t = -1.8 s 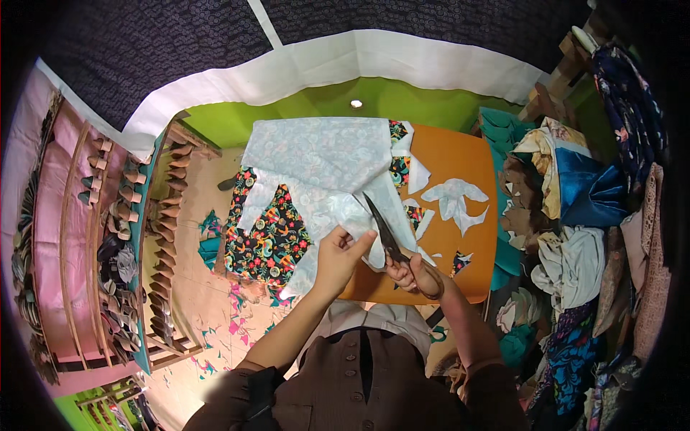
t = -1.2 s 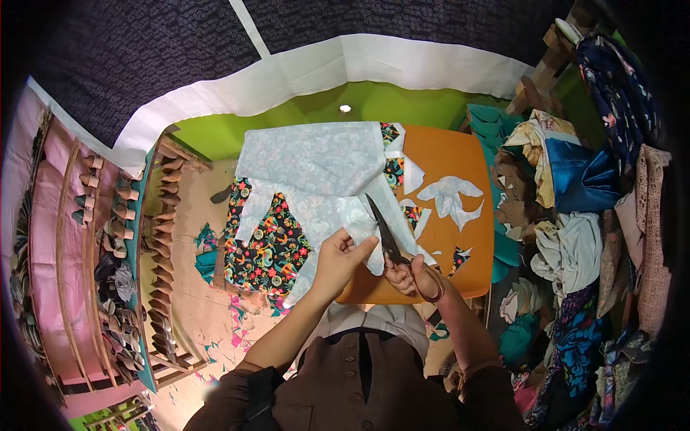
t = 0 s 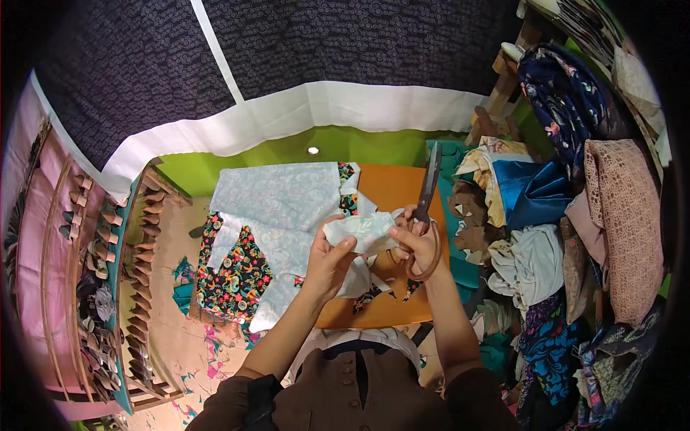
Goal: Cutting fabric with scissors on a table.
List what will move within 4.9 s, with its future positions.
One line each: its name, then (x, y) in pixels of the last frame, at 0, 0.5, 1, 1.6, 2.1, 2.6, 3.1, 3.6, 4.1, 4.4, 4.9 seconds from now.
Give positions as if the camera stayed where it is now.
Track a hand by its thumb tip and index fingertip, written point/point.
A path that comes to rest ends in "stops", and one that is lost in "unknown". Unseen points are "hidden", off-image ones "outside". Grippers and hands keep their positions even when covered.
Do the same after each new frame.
large metal scissors: (423, 212) (425, 219) (450, 224) (438, 223) (423, 265) (426, 257) (426, 254) stops
small pale fabric piece: (361, 232) (389, 256) (389, 236) (398, 257) (375, 228) (376, 222) (377, 221) (380, 220) (378, 220) (378, 218) (384, 219)
left hand: (351, 239)/(339, 212) (372, 256)/(383, 258) (382, 233)/(393, 234) (405, 259)/(399, 248) (398, 239)/(375, 224) (402, 236)/(377, 220) (405, 235)/(379, 218) (409, 233)/(382, 216) (406, 232)/(381, 216) (406, 230)/(379, 216) (414, 233)/(383, 219)
right hand: (392, 230)/(406, 216) (408, 243)/(413, 225) (433, 229)/(437, 228) (420, 236)/(422, 226) (430, 282)/(406, 262) (437, 277)/(408, 262) (430, 276)/(415, 265) (433, 278)/(419, 266) (448, 275)/(424, 274) stops

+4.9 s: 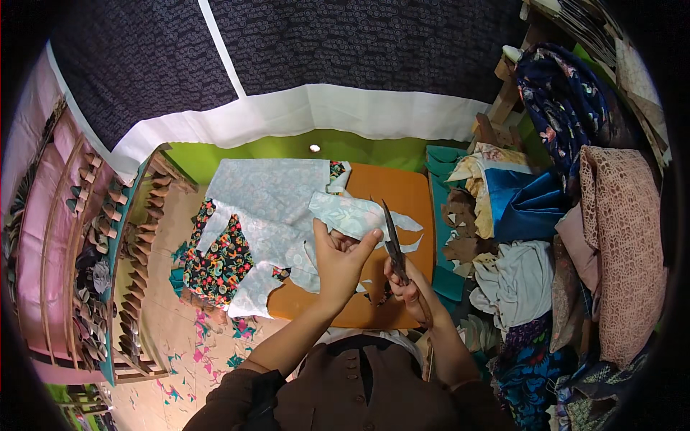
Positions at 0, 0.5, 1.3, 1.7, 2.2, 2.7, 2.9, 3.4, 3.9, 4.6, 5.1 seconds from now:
large metal scissors: (397, 256) (399, 257) (400, 259) (402, 258) (405, 258) (404, 260) (404, 261) (406, 264) (404, 264) (406, 268) (402, 274)
small pale fabric piece: (347, 215) (351, 217) (354, 219) (357, 220) (359, 221) (358, 221) (358, 223) (359, 227) (359, 225) (361, 230) (361, 239)
left hand: (377, 233)/(347, 215) (379, 232)/(350, 212) (381, 236)/(354, 215) (384, 237)/(357, 216) (386, 241)/(363, 218) (387, 246)/(371, 223) (386, 251)/(375, 236) (383, 246)/(369, 229) (384, 242)/(359, 218) (387, 248)/(360, 212) (382, 257)/(347, 206)
right hand: (405, 284)/(389, 275) (416, 287)/(388, 274) (424, 291)/(391, 276) (425, 291)/(391, 274) (427, 290)/(393, 274) (429, 278)/(396, 277) (429, 281)/(397, 279) (421, 281)/(398, 281) (420, 291)/(397, 283) (406, 287)/(404, 287) (404, 297)/(406, 293)

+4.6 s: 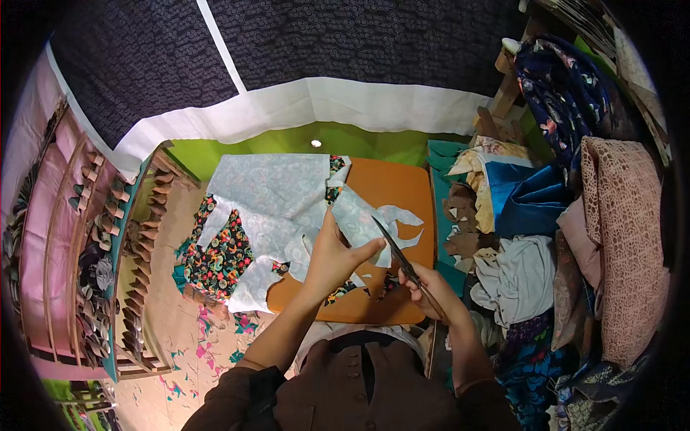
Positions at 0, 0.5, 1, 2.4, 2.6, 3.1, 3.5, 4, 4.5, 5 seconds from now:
large metal scissors: (403, 262) (400, 268) (396, 270) (389, 271) stops
small pale fabric piece: (357, 223) (357, 233) (361, 242) stops
left hand: (383, 241)/(356, 205) (378, 250)/(343, 199) (377, 260)/(336, 194) (362, 250)/(322, 197) (364, 251)/(322, 202) (365, 252)/(323, 206) (368, 253)/(323, 207) (362, 242)/(349, 221) (364, 245)/(359, 243) (363, 245)/(357, 246)
right hand: (403, 282)/(402, 282) (402, 291)/(404, 287) (399, 287)/(398, 289) (388, 287)/(384, 286) (405, 292)/(382, 282) (393, 293)/(381, 286) (396, 290)/(373, 272) (386, 294)/(379, 283) (388, 298)/(377, 274) (401, 299)/(374, 278)

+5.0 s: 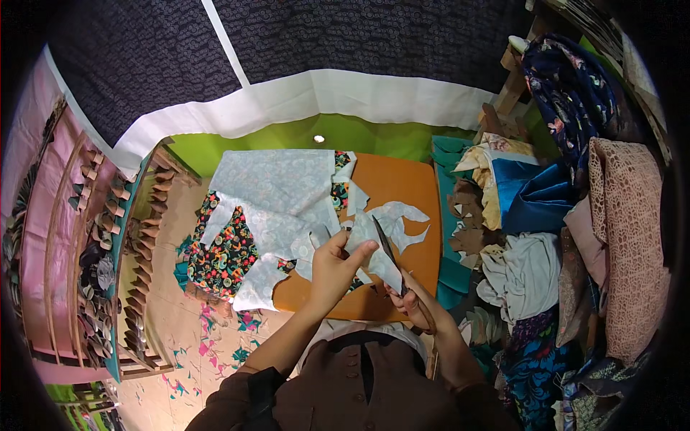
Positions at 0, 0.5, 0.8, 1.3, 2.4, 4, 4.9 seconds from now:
small pale fabric piece: (370, 239) (368, 238) (369, 236) (368, 240) (367, 225) (371, 234) (368, 227)
left hand: (373, 243)/(367, 244) (373, 244)/(364, 248) (374, 245)/(361, 254) (376, 248)/(360, 257) (370, 243)/(364, 247) (376, 244)/(370, 243) (373, 245)/(370, 245)
right hand: (413, 297)/(384, 275) (410, 292)/(380, 278) (402, 290)/(378, 276) (398, 293)/(382, 271) (400, 290)/(381, 274) (399, 292)/(388, 277) (405, 294)/(382, 287)

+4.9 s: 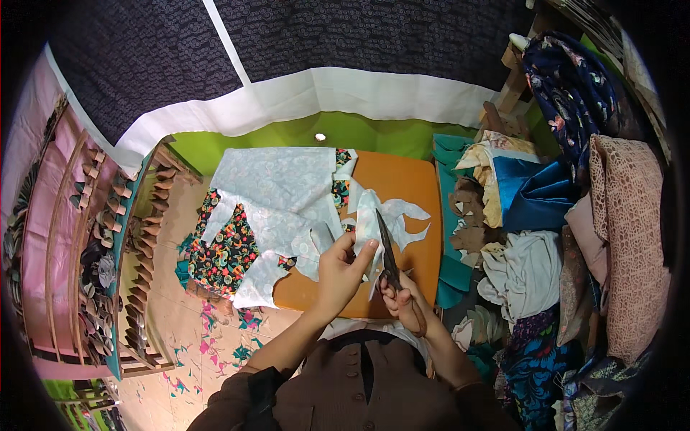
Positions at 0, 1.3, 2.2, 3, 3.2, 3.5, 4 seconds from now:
small pale fabric piece: (368, 224) (364, 228) (363, 222) (369, 235) stops
right hand: (405, 292)/(382, 284) (389, 292)/(383, 286) (390, 286)/(384, 284) (402, 290)/(378, 279) stops

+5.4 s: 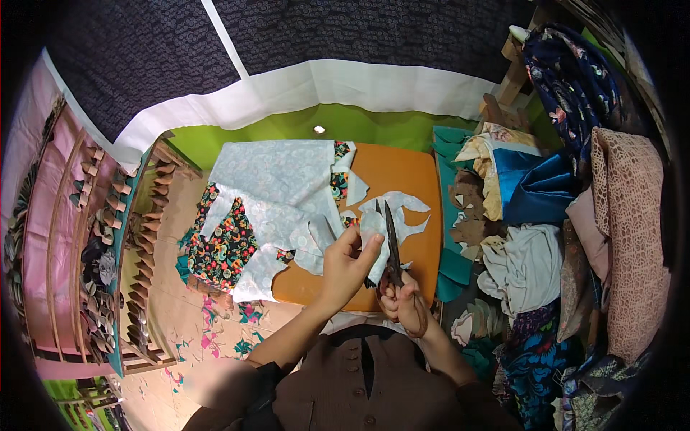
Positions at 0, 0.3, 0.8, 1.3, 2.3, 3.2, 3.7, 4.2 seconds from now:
small pale fabric piece: (373, 232) (363, 230) (363, 240) (363, 242) (360, 265) (363, 266) (362, 265) (366, 256)
left hand: (378, 238)/(371, 247) (370, 231)/(366, 237) (371, 240)/(367, 241) (372, 244)/(363, 251) (369, 255)/(360, 260) (376, 255)/(363, 264) (374, 255)/(350, 267) (371, 249)/(366, 254)
right hand: (413, 287)/(381, 281) (399, 292)/(381, 282) (403, 292)/(381, 284) (409, 293)/(381, 287) (397, 303)/(391, 290) (397, 284)/(395, 290) (394, 285)/(393, 290) (400, 274)/(395, 286)

